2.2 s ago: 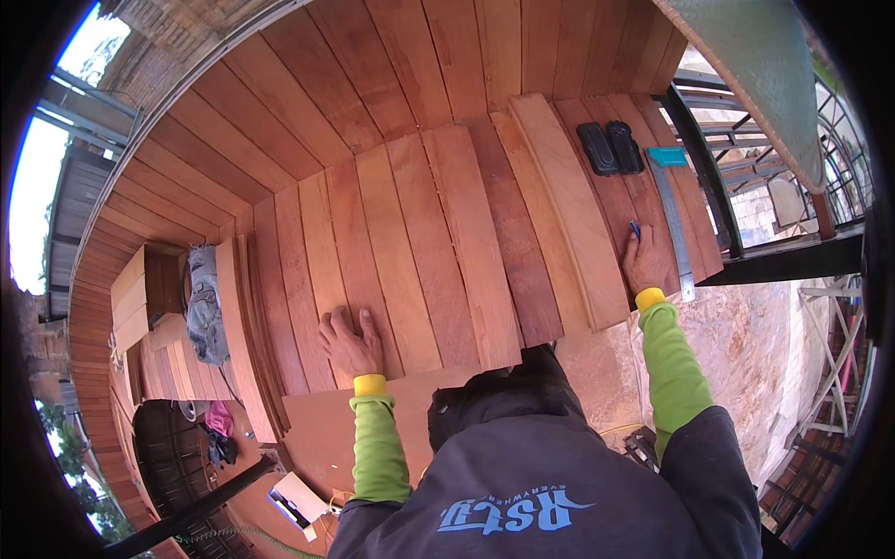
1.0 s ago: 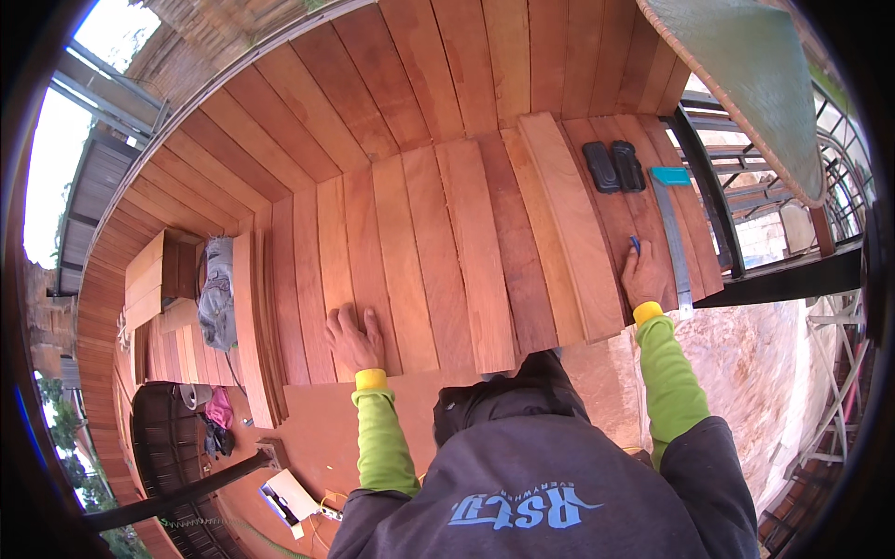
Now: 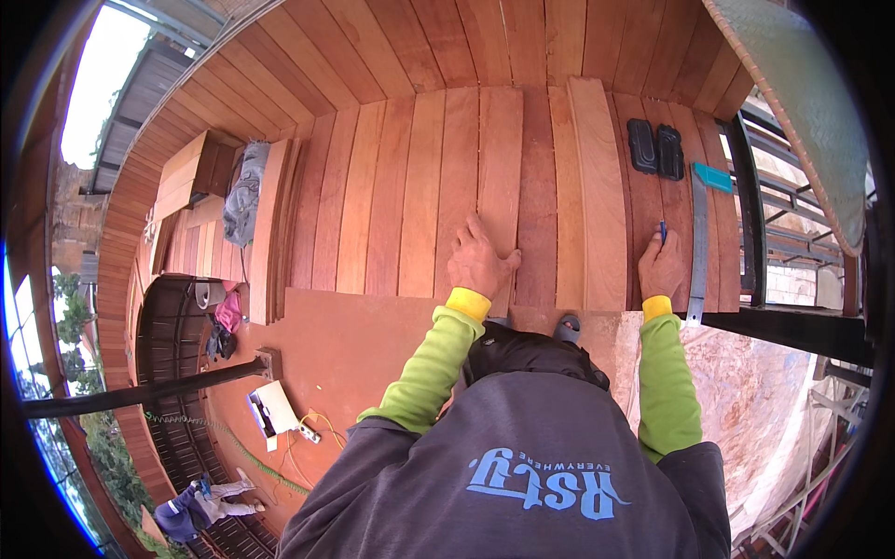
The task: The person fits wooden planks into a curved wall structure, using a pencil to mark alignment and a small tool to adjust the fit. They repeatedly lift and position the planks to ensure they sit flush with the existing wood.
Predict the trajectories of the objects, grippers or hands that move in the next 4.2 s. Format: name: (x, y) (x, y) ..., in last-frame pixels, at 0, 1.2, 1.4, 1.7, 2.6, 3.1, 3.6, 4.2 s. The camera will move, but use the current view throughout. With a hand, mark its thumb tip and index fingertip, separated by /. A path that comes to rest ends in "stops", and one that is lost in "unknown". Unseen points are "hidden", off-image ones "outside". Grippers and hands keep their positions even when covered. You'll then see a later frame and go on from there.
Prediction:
loose reddish wooden plank: (601, 193) (563, 188) (567, 186) (569, 179) (596, 192) (601, 192) (591, 190) (591, 190)
blue pencil: (663, 232) (624, 320) (615, 324) (605, 316) (619, 308) (646, 322) (644, 320) (642, 314)
left hand: (515, 258)/(468, 219) (566, 216)/(546, 212) (572, 207)/(555, 208) (571, 197)/(558, 199) (599, 296)/(575, 235) (588, 308)/(588, 244) (582, 308)/(579, 251) (579, 310)/(577, 252)
right hand: (656, 235)/(661, 236) (620, 313)/(615, 304) (606, 321)/(603, 309) (594, 316)/(599, 292) (608, 302)/(620, 283) (636, 312)/(637, 303) stops

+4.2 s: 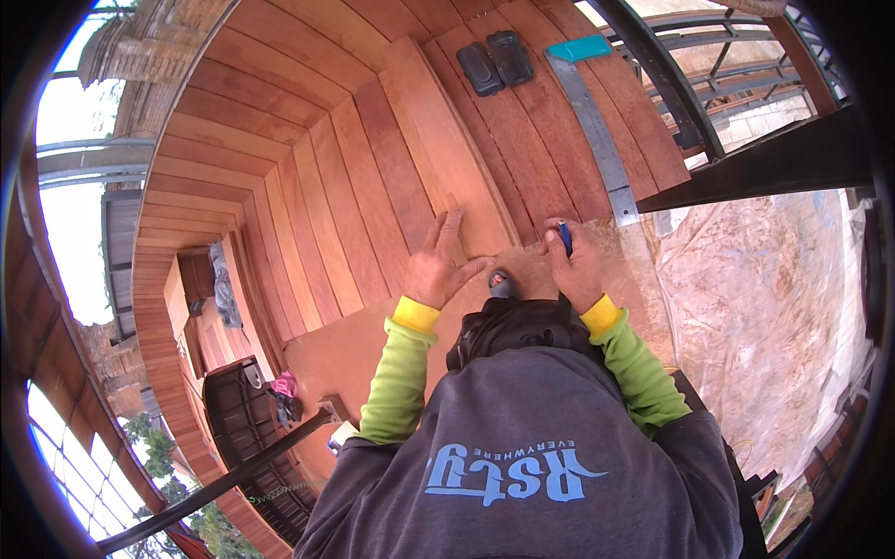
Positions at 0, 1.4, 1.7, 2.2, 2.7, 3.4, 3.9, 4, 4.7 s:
blue pencil: (565, 236) (540, 198) (536, 172) (534, 174) (532, 175) (534, 167) stops
left hand: (489, 263)/(455, 211) (424, 99)/(392, 107) (440, 69)/(394, 84) (434, 70)/(395, 80) (434, 70)/(392, 80) (451, 138)/(409, 131) (469, 138)/(412, 133) (468, 138)/(409, 131) (465, 119)/(401, 111)
right hand: (549, 232)/(548, 224) (530, 189)/(529, 181) (525, 167)/(527, 165) (525, 172)/(527, 165) (523, 174)/(525, 166) (526, 164)/(527, 158) stops

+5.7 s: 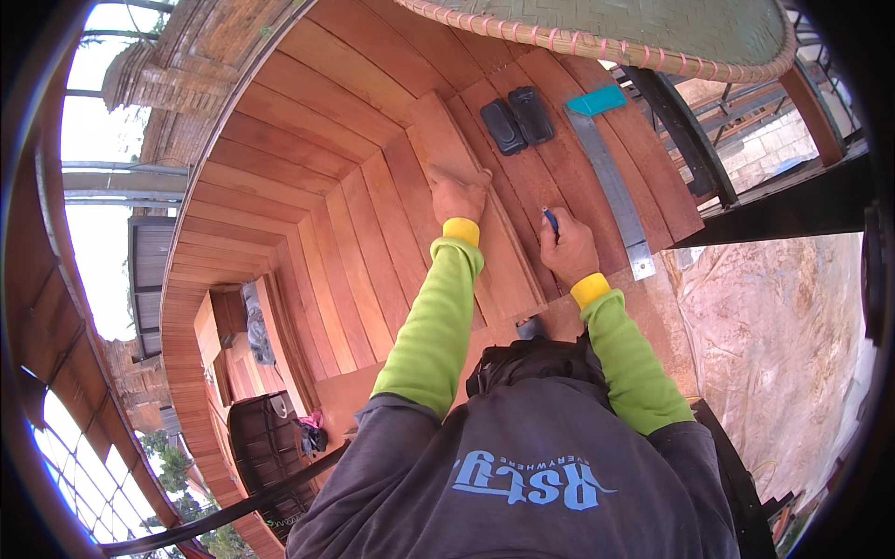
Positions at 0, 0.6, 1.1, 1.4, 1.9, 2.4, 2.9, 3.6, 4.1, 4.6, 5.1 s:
blue pencil: (551, 221) (553, 220) (553, 221) (556, 223) (557, 222) (554, 220) (553, 221) (553, 221) (555, 221) (557, 222) (518, 161)
left hand: (488, 172)/(433, 169) (487, 172)/(428, 166) (490, 172)/(434, 169) (488, 172)/(428, 166) (492, 171)/(431, 169) (487, 173)/(426, 167) (488, 172)/(423, 167) (486, 172)/(424, 166) (490, 170)/(427, 163) (478, 184)/(447, 139) (483, 190)/(451, 133)
right hand: (545, 221)/(549, 216) (546, 221)/(549, 217) (546, 222)/(550, 218) (548, 221)/(551, 218) (548, 220)/(551, 218) (547, 220)/(549, 216) (545, 219)/(551, 221) (546, 220)/(550, 219) (547, 222)/(551, 221) (547, 221)/(551, 219) (510, 146)/(506, 151)

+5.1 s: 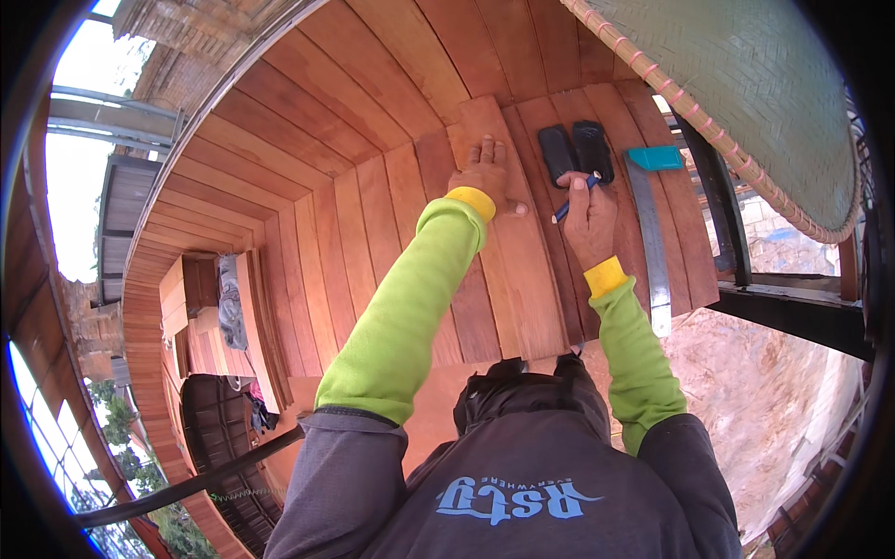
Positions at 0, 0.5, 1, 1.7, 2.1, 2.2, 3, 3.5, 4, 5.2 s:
blue pencil: (575, 198) (539, 148) (523, 104) (515, 87) (511, 82) (516, 88) (582, 341) (585, 344) (592, 362) (569, 274)
right hand: (573, 181)/(564, 183) (533, 140)/(532, 144) (517, 102)/(521, 110) (505, 90)/(513, 97) (500, 86)/(510, 95) (505, 92)/(514, 102) (573, 339)/(575, 335) (574, 344)/(576, 338) (579, 359)/(583, 349) (561, 275)/(563, 270)

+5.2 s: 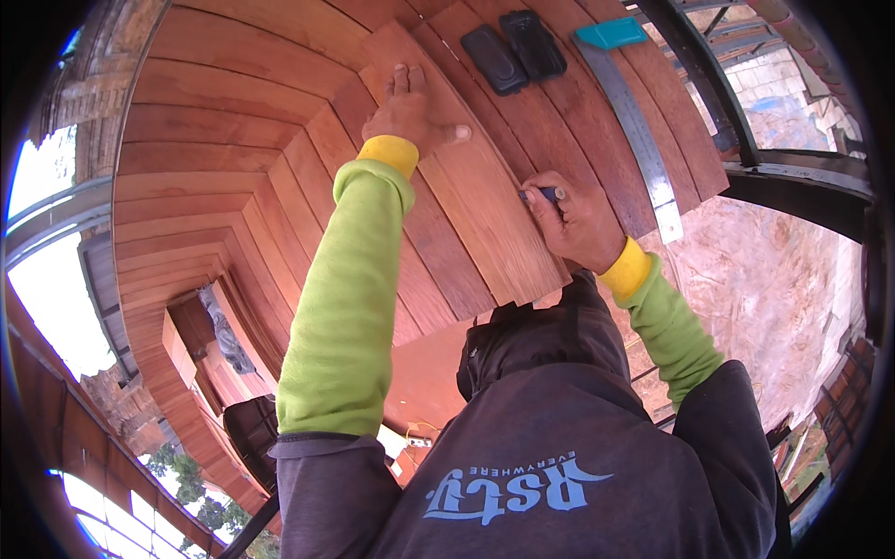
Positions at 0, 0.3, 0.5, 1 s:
blue pencil: (543, 194) (562, 230) (585, 279) (529, 166)
right hand: (534, 199)/(535, 191) (553, 231)/(554, 223) (572, 276)/(573, 267) (519, 173)/(523, 171)

